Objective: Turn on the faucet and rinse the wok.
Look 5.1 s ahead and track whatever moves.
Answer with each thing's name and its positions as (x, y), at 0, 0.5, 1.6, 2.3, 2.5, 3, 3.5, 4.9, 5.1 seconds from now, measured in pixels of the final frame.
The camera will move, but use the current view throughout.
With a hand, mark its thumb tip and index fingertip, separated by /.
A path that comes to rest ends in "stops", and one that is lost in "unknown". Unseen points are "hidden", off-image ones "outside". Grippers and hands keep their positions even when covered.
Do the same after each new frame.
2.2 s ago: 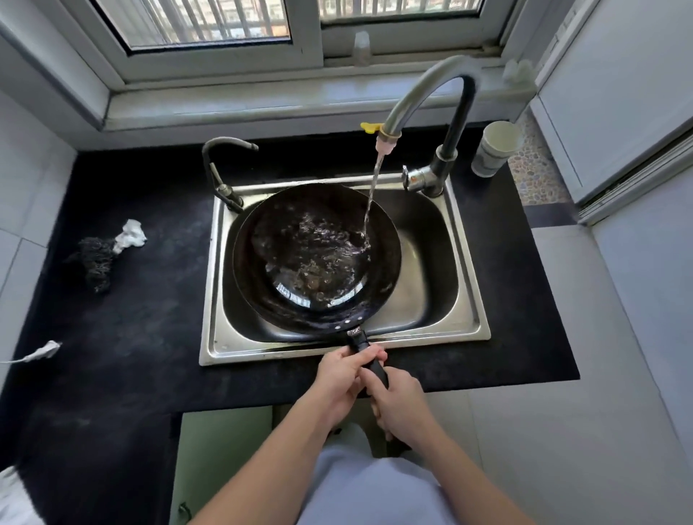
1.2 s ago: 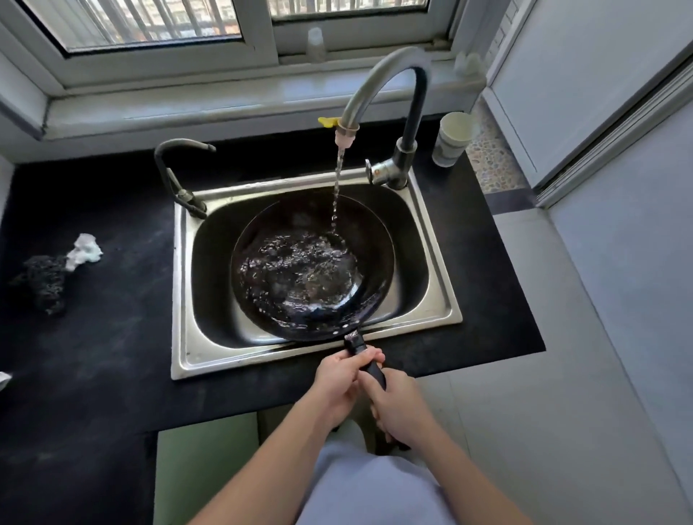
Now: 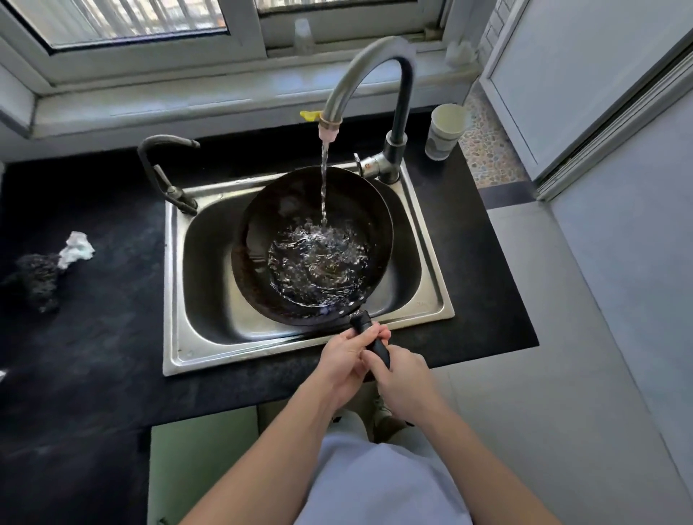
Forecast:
black wok: (313, 247) (309, 259) (301, 266) (302, 262) (288, 265) (259, 271) (259, 265) (233, 268) (230, 260)
left hand: (382, 330)/(387, 328) (375, 344)/(382, 343) (364, 347)/(368, 347) (365, 345)/(370, 348) (352, 344)/(357, 347) (330, 363)/(333, 367) (338, 358)/(339, 349) (316, 352)/(316, 346) (315, 355)/(311, 347)
right hand: (365, 351)/(374, 369) (359, 365)/(365, 387) (346, 364)/(353, 386) (348, 363)/(355, 387) (337, 363)/(344, 386) (314, 385)/(319, 411) (318, 387)/(333, 406) (309, 394)/(324, 393) (305, 392)/(321, 386)

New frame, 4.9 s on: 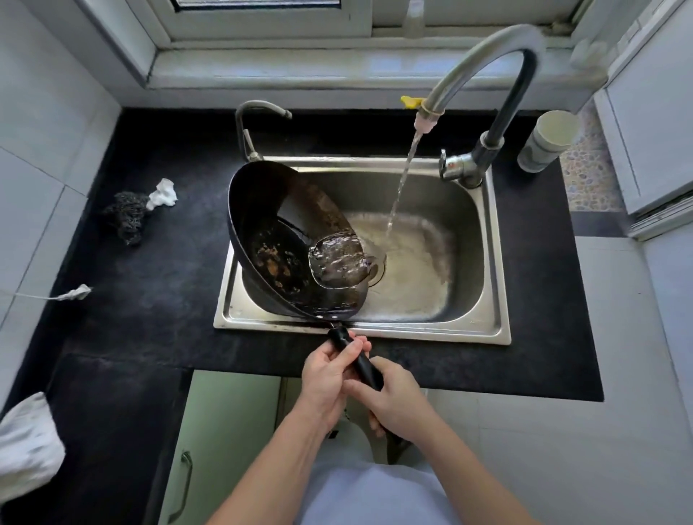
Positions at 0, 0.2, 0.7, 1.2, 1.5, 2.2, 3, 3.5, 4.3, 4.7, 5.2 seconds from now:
black wok: (298, 242) (296, 234) (295, 220) (306, 229) (332, 229) (355, 227) (389, 190) (396, 163) (349, 206) (376, 230) (385, 235)
left hand: (359, 344)/(360, 337) (357, 347)/(355, 338) (362, 330)/(359, 326) (357, 337)/(365, 329) (375, 340)/(372, 333) (388, 332)/(392, 325) (431, 293)/(432, 286) (442, 262)/(441, 258) (394, 306)/(392, 306) (408, 340)/(407, 335) (415, 355)/(415, 345)
right hand: (344, 384)/(359, 386) (341, 380)/(357, 379) (353, 355)/(361, 357) (345, 369)/(351, 380) (354, 369)/(362, 383) (381, 348)/(383, 359) (419, 311)/(420, 324) (429, 282)/(431, 299) (381, 325)/(381, 343) (394, 357)/(392, 377) (401, 372)/(399, 389)

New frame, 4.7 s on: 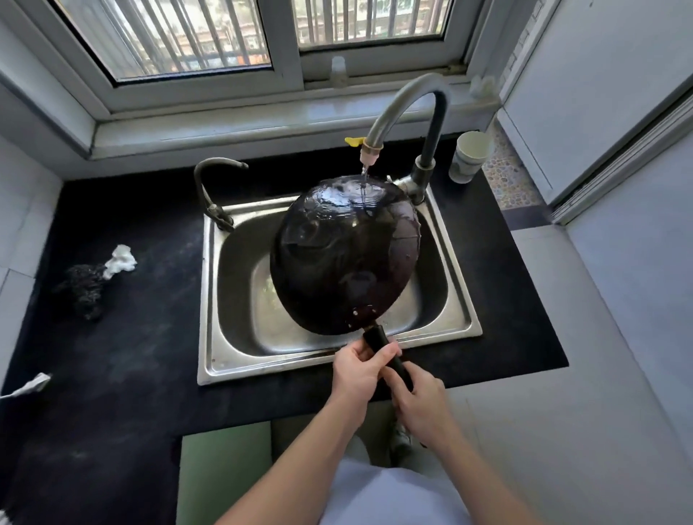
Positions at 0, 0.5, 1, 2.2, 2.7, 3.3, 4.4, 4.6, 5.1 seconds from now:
black wok: (344, 255) (353, 258) (384, 252) (362, 215) (369, 192) (358, 203) (308, 276) (318, 272) (357, 243)
left hand: (394, 349)/(392, 345) (403, 362)/(401, 353) (430, 363)/(430, 356) (426, 300)/(415, 297) (436, 266)/(432, 264) (426, 276)/(420, 275) (383, 359)/(380, 349) (395, 349)/(393, 342) (449, 300)/(444, 293)
right hand: (385, 369)/(387, 389) (395, 382)/(396, 398) (419, 384)/(418, 399) (415, 321)/(420, 340) (427, 289)/(434, 307) (418, 299)/(423, 316) (364, 382)/(371, 394) (381, 366)/(390, 370) (441, 319)/(441, 329)

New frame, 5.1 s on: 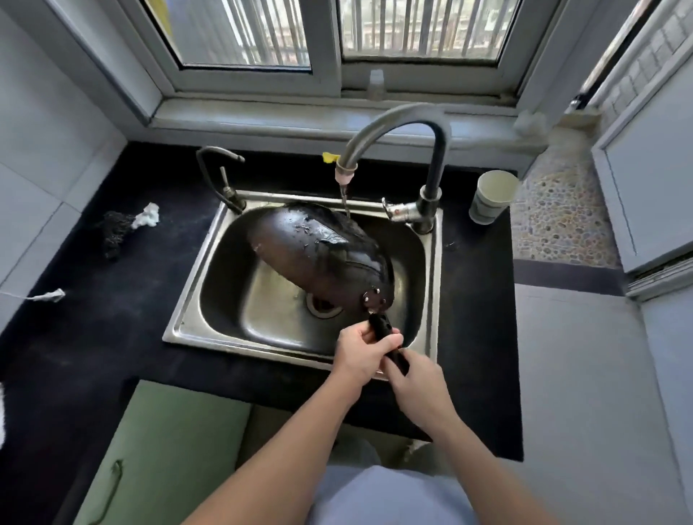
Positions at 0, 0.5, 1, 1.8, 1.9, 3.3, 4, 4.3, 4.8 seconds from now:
black wok: (324, 257) (345, 226) (348, 234) (371, 241) (376, 244) (329, 219) (334, 232) (319, 260) (299, 267)
left hand: (399, 341)/(397, 333) (419, 310)/(413, 304) (428, 303)/(427, 306) (450, 313)/(446, 317) (455, 318)/(450, 322) (420, 257)/(419, 267) (419, 292)/(421, 288) (418, 314)/(415, 314) (387, 330)/(383, 332)
right hand: (383, 358)/(382, 368) (404, 330)/(413, 353) (415, 323)/(423, 345) (436, 330)/(445, 357) (439, 335)/(447, 362) (410, 273)/(425, 298) (413, 332)/(423, 337) (411, 349)/(418, 349) (375, 352)/(378, 354)

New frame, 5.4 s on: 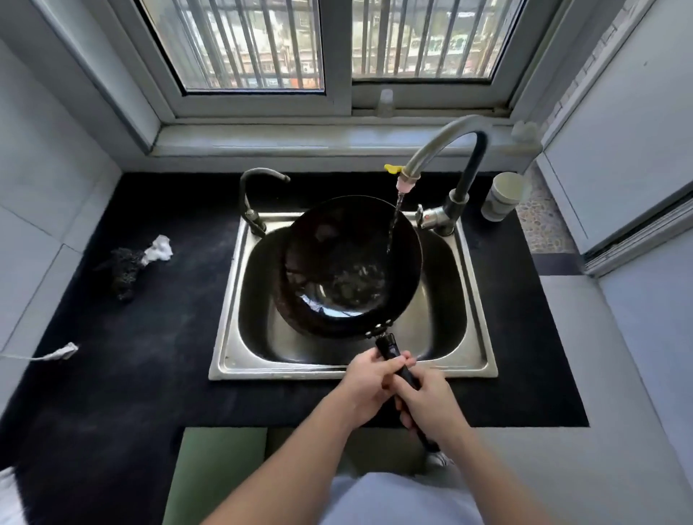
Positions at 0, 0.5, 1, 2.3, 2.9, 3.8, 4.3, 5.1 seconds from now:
black wok: (349, 267) (347, 278) (349, 286) (354, 285) (351, 287) (344, 290) (345, 293) (345, 285)
left hand: (402, 361)/(406, 358) (389, 382)/(394, 381) (385, 392)/(389, 399) (379, 391)/(380, 394) (379, 390)/(380, 391) (378, 390)/(380, 395) (378, 385)/(385, 395) (391, 386)/(397, 391)
right hand: (392, 380)/(397, 398) (369, 397)/(369, 416) (362, 410)/(359, 426) (416, 209)/(430, 205) (428, 230)/(441, 228) (357, 404)/(350, 420) (362, 405)/(362, 434) (376, 414)/(377, 442)

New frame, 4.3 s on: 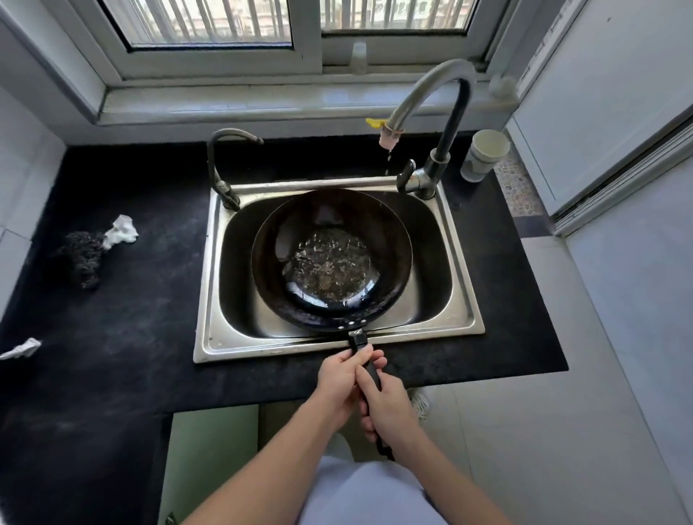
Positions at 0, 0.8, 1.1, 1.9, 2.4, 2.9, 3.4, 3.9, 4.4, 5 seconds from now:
black wok: (331, 261) (332, 252) (320, 248) (330, 247) (299, 261) (308, 246) (320, 261) (332, 254) (347, 259) (325, 262)
left hand: (371, 350)/(379, 359) (386, 348)/(391, 354) (383, 335)/(391, 344) (391, 335)/(395, 341) (369, 344)/(373, 348) (375, 330)/(378, 339) (384, 347)/(387, 356) (391, 339)/(395, 350) (402, 346)/(406, 357) (390, 345)/(393, 355)
right hand: (358, 370)/(360, 398) (373, 377)/(376, 404) (370, 362)/(375, 388) (380, 356)/(384, 383) (357, 365)/(365, 389) (362, 352)/(367, 377) (371, 369)/(377, 396) (380, 362)/(385, 389) (391, 367)/(395, 396) (379, 369)/(386, 397)

